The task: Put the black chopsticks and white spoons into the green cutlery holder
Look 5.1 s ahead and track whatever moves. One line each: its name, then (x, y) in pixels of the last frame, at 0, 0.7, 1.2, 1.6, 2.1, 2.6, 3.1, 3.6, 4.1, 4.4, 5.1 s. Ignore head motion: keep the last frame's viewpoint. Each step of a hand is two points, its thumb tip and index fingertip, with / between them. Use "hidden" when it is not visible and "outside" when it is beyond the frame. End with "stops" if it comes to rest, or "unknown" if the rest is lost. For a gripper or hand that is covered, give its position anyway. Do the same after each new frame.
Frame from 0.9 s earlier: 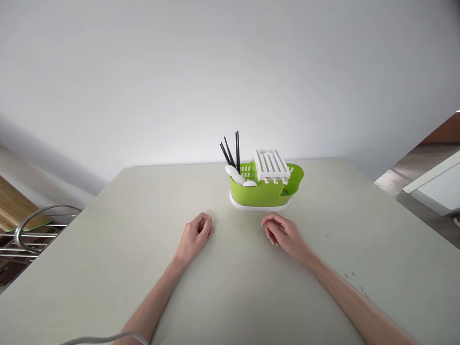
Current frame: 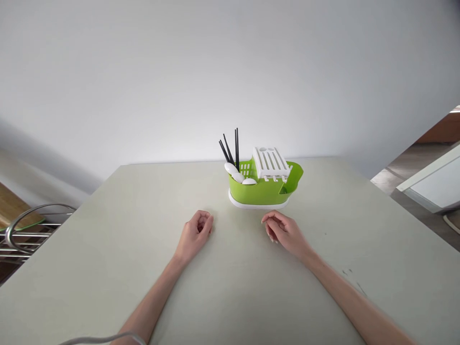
right hand: (266, 219)/(264, 225) (266, 219)/(264, 225) (266, 220)/(264, 226) (265, 219)/(263, 226) (265, 219)/(263, 226) (264, 220)/(263, 224) (265, 220)/(263, 223) (265, 220)/(263, 222) (265, 218)/(263, 221) (266, 216)/(264, 219) (294, 197)/(292, 186)

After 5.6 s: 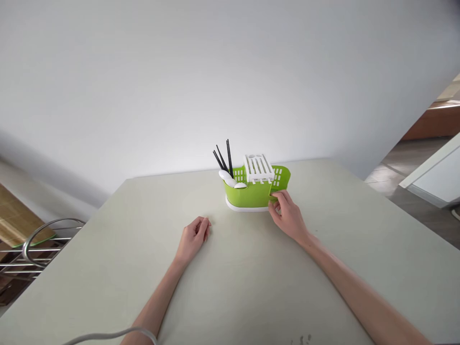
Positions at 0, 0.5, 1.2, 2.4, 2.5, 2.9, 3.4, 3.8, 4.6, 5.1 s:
green cutlery holder: (255, 189) (257, 190) (259, 189) (322, 174) stops
right hand: (270, 203)/(270, 199) (272, 205)/(271, 200) (272, 204)/(276, 200) (336, 188)/(345, 182) (340, 191)/(351, 181) (277, 214)/(275, 216) stops

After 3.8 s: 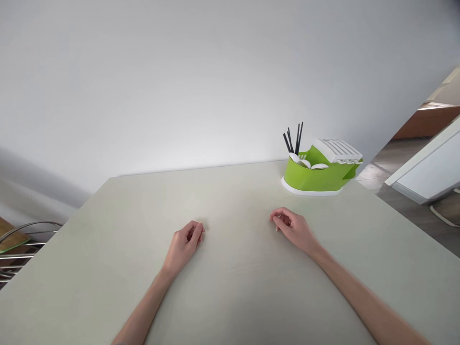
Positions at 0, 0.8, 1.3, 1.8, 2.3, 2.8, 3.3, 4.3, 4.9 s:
green cutlery holder: (319, 172) (319, 172) (319, 172) (319, 172) (319, 172) (319, 172) (319, 172) (319, 173) (284, 185)
right hand: (274, 217)/(272, 221) (275, 216)/(272, 220) (276, 216)/(273, 220) (276, 217)/(273, 220) (276, 216)/(274, 219) (276, 216)/(275, 219) (279, 214)/(278, 217) (330, 186)/(335, 184) (296, 207)/(296, 195)

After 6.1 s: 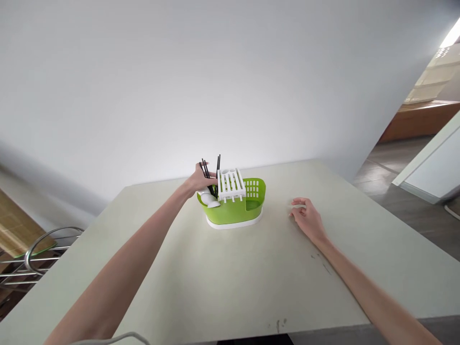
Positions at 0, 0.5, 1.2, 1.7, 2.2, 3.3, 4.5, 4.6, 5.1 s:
bunch of black chopsticks: (211, 176) (212, 175) (185, 169) (190, 177) (161, 151) (143, 198) (161, 221) (156, 233) (145, 258)
left hand: (221, 185)/(209, 165) (221, 183)/(218, 183) (181, 156)/(181, 160) (180, 151)/(183, 166) (160, 127)/(153, 139) (162, 188)/(139, 207) (178, 210)/(167, 223) (173, 216)/(167, 227) (158, 238)/(157, 226)
right hand: (294, 210)/(294, 203) (292, 210)/(290, 206) (292, 211)/(289, 208) (292, 212)/(289, 209) (291, 213)/(288, 210) stops

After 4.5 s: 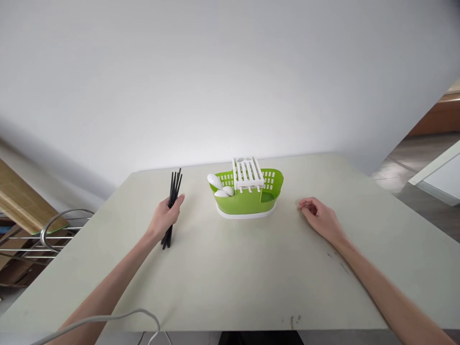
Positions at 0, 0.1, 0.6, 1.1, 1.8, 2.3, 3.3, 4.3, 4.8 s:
bunch of black chopsticks: (171, 209) (165, 221) (154, 245) (153, 247) (150, 249) (147, 250) (153, 236) stops
pair of white spoons: (218, 185) (218, 185) (218, 185) (218, 185) (218, 185) (218, 185) (218, 185) (224, 180) (216, 174)
left hand: (186, 198)/(175, 210) (181, 204)/(175, 214) (166, 225)/(164, 213) (169, 223)/(160, 212) (151, 235)/(147, 221) (153, 238)/(141, 225) (236, 199)/(232, 183) (230, 177)/(221, 178) (218, 164)/(205, 168)

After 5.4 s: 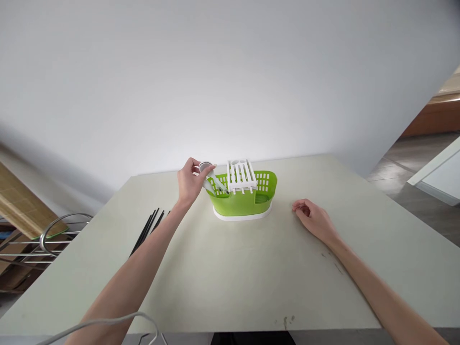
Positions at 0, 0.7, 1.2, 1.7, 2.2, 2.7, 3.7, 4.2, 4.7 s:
pair of white spoons: (212, 175) (210, 172) (169, 158) (169, 227) (175, 233) (175, 237) stops
single white spoon: (208, 186) (205, 185) (218, 184) (218, 184) (218, 184) (218, 184) (218, 184) (224, 180) (212, 168)
left hand: (214, 165)/(200, 171) (210, 161)/(196, 169) (152, 149)/(153, 159) (174, 214)/(165, 216) (182, 221)/(171, 227) (185, 227)/(178, 232) (181, 214)/(174, 209) (225, 182)/(215, 186) (210, 162)/(209, 172)

